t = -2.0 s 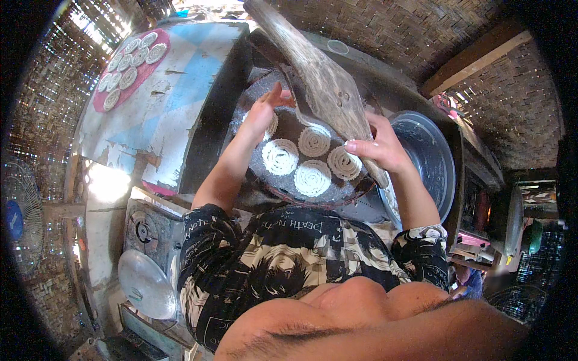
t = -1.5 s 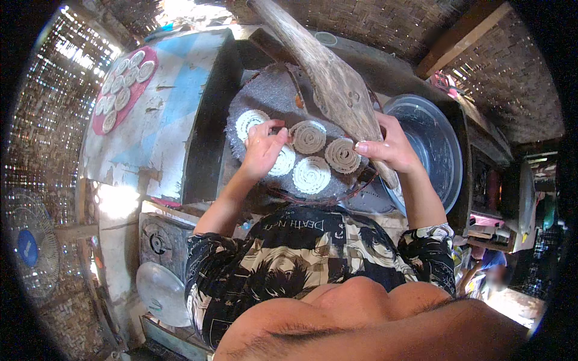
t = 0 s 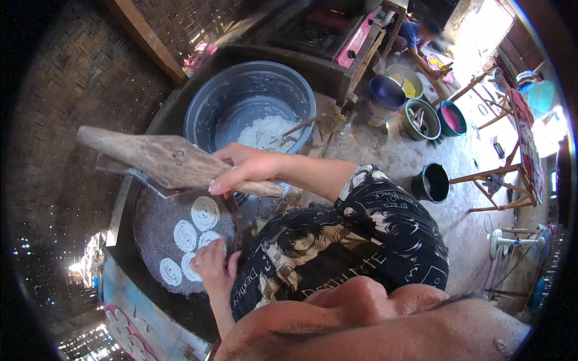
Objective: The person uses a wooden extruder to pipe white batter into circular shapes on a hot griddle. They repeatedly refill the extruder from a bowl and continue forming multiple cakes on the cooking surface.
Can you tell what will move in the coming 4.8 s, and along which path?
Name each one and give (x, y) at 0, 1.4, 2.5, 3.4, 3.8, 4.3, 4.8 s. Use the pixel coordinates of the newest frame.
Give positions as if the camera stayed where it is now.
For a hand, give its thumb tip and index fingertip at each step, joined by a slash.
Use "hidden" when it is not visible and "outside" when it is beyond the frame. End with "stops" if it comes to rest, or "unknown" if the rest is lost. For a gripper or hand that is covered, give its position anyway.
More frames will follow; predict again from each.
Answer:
wooden batter extruder: (172, 162) (183, 178) (170, 212) (177, 201) (175, 216) (181, 223) (167, 232)
round cloth-lined tray: (185, 233) (186, 235) (197, 231) stops
left hand: (234, 254)/(219, 237) (203, 295)/(193, 299) (89, 245)/(81, 191) (113, 230)/(106, 198) (106, 248)/(94, 213) (109, 255)/(96, 219) (98, 274)/(89, 242)
right hand: (211, 190)/(207, 184) (223, 205)/(218, 197) (213, 179)/(217, 199) (205, 186)/(231, 180) (217, 203)/(239, 190) (233, 207)/(245, 193) (214, 218)/(219, 198)

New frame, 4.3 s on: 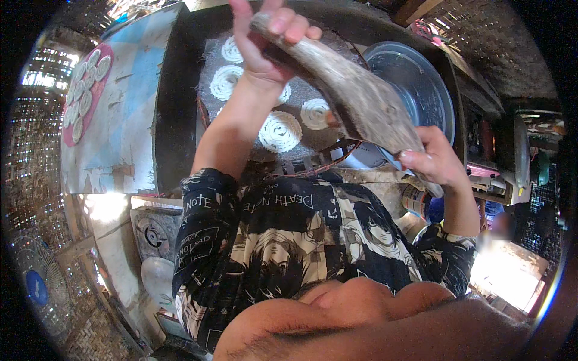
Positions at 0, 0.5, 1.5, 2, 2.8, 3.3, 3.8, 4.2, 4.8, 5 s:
wooden batter extruder: (359, 101) (347, 88) (379, 98) (398, 89) (368, 57) (330, 44) (333, 42) (343, 33) (352, 47) (355, 45)
left hand: outside outside (340, 77)/(344, 88) (331, 84)/(326, 93) outside outside outside outside outside outside
right hand: (398, 157)/(393, 153) (384, 142)/(380, 129) (397, 149)/(395, 139) (408, 130)/(404, 138) (406, 71)/(374, 84) (353, 51)/(358, 80) (359, 61)/(373, 86) (375, 62)/(381, 74) (381, 76)/(388, 89) (387, 76)/(391, 87)

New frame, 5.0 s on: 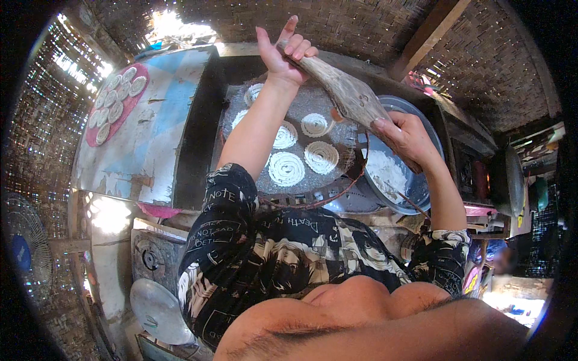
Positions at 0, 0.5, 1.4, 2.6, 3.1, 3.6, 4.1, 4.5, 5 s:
wooden batter extruder: (352, 97) (350, 91) (354, 84) (322, 84) (338, 89) (360, 97) (377, 103) (376, 108) (375, 111)
left hand: (252, 28)/(295, 17) (257, 24)/(296, 14) (267, 6)/(303, 3) (285, 83)/(292, 91) (306, 122)/(290, 111) (296, 119)/(286, 103) (281, 124)/(282, 117) stops
right hand: (376, 122)/(381, 132) (369, 117)/(376, 122) (371, 113)/(380, 116) (332, 107)/(336, 111) (347, 115)/(348, 119) (367, 124)/(363, 126) (382, 134)/(372, 136) (382, 138)/(371, 138) (379, 141)/(370, 142)

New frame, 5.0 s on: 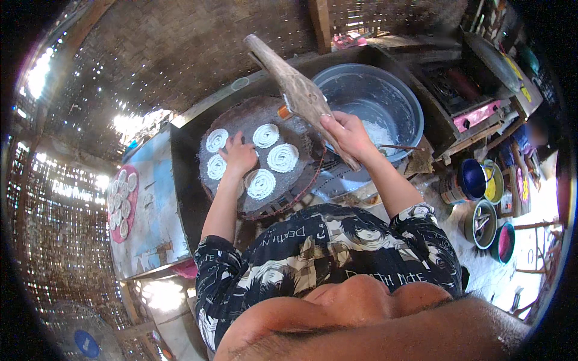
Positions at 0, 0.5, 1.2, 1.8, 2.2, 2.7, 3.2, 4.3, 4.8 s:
wooden batter extruder: (303, 96) (280, 108) (323, 132) (278, 74) (227, 158) (184, 237) (193, 246) (327, 131) (309, 120)
wooden-handled spatula: (399, 147) (399, 147) (399, 147) (399, 147) (383, 151) (389, 121) (375, 144) (381, 82) (394, 81)
left hand: (251, 153)/(253, 150) (286, 118)/(276, 101) (305, 153)/(309, 138) (182, 102)/(192, 75) (161, 203)/(153, 166) (146, 293)/(132, 264) (154, 306)/(135, 279) (336, 126)/(322, 108) (315, 118)/(303, 108)
right hand: (322, 119)/(321, 124) (302, 129)/(301, 136) (329, 153)/(342, 108) (344, 96)/(357, 77) (393, 151)/(393, 148) (403, 125)/(394, 122) (378, 146)/(381, 143) (401, 77)/(388, 66) (410, 80)/(404, 71)

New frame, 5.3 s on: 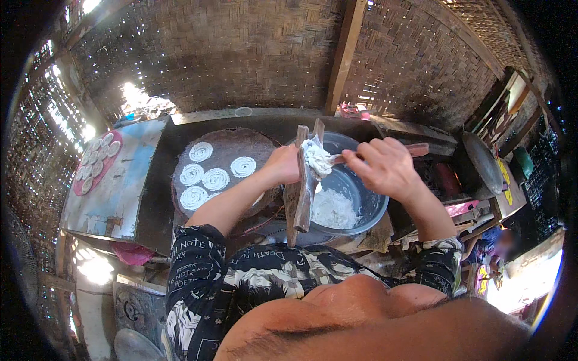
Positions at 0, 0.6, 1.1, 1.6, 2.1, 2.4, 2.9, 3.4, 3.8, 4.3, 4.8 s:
wooden batter extruder: (305, 176) (326, 158) (326, 151) (311, 151) (302, 142) (321, 156) (339, 157) (273, 118) (289, 164) (299, 145) (242, 161)
wooden-handled spatula: (361, 155) (358, 128) (357, 145) (362, 143) (355, 160) (370, 154) (391, 156) (350, 216) (363, 217) stops
left hand: (314, 173)/(306, 154) (325, 148)/(319, 135) (327, 145)/(322, 130) (315, 134)/(325, 126) (317, 154)/(321, 129) (328, 150)/(325, 131) (342, 155)/(340, 140) (283, 110)/(284, 97) (247, 141)/(257, 125) (275, 178)/(280, 142) (235, 123)/(253, 134)
right hand: (358, 161)/(353, 156) (376, 152)/(378, 146) (367, 157)/(374, 150) (373, 159)/(378, 155) (362, 172)/(363, 168) (384, 168)/(383, 166) (408, 171)/(407, 168) (356, 212)/(360, 211) (337, 173)/(287, 184) (311, 195)/(335, 149) (288, 213)/(279, 187)

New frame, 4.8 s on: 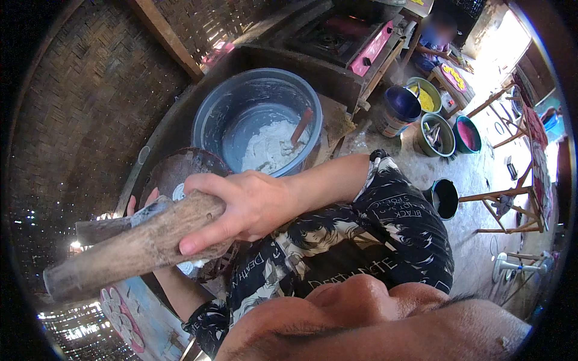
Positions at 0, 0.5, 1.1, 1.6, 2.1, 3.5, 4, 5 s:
wooden batter extruder: (158, 233) (169, 244) (161, 205) (152, 184) (150, 185) (168, 164) (178, 138) (200, 133)
left hand: (128, 201)/(149, 186) (132, 224)/(142, 202) (131, 260)/(94, 190) (85, 206)/(83, 179) (101, 221)/(100, 203) (175, 179)/(189, 178) (173, 174)/(188, 181) (203, 214)/(174, 211)
right hand: (227, 235)/(187, 252) (220, 242)/(193, 274) (241, 203)/(209, 214) (184, 157)/(187, 173) (167, 174)/(180, 180) (205, 167)/(204, 165) (210, 149)/(205, 145) (239, 145)/(227, 146)

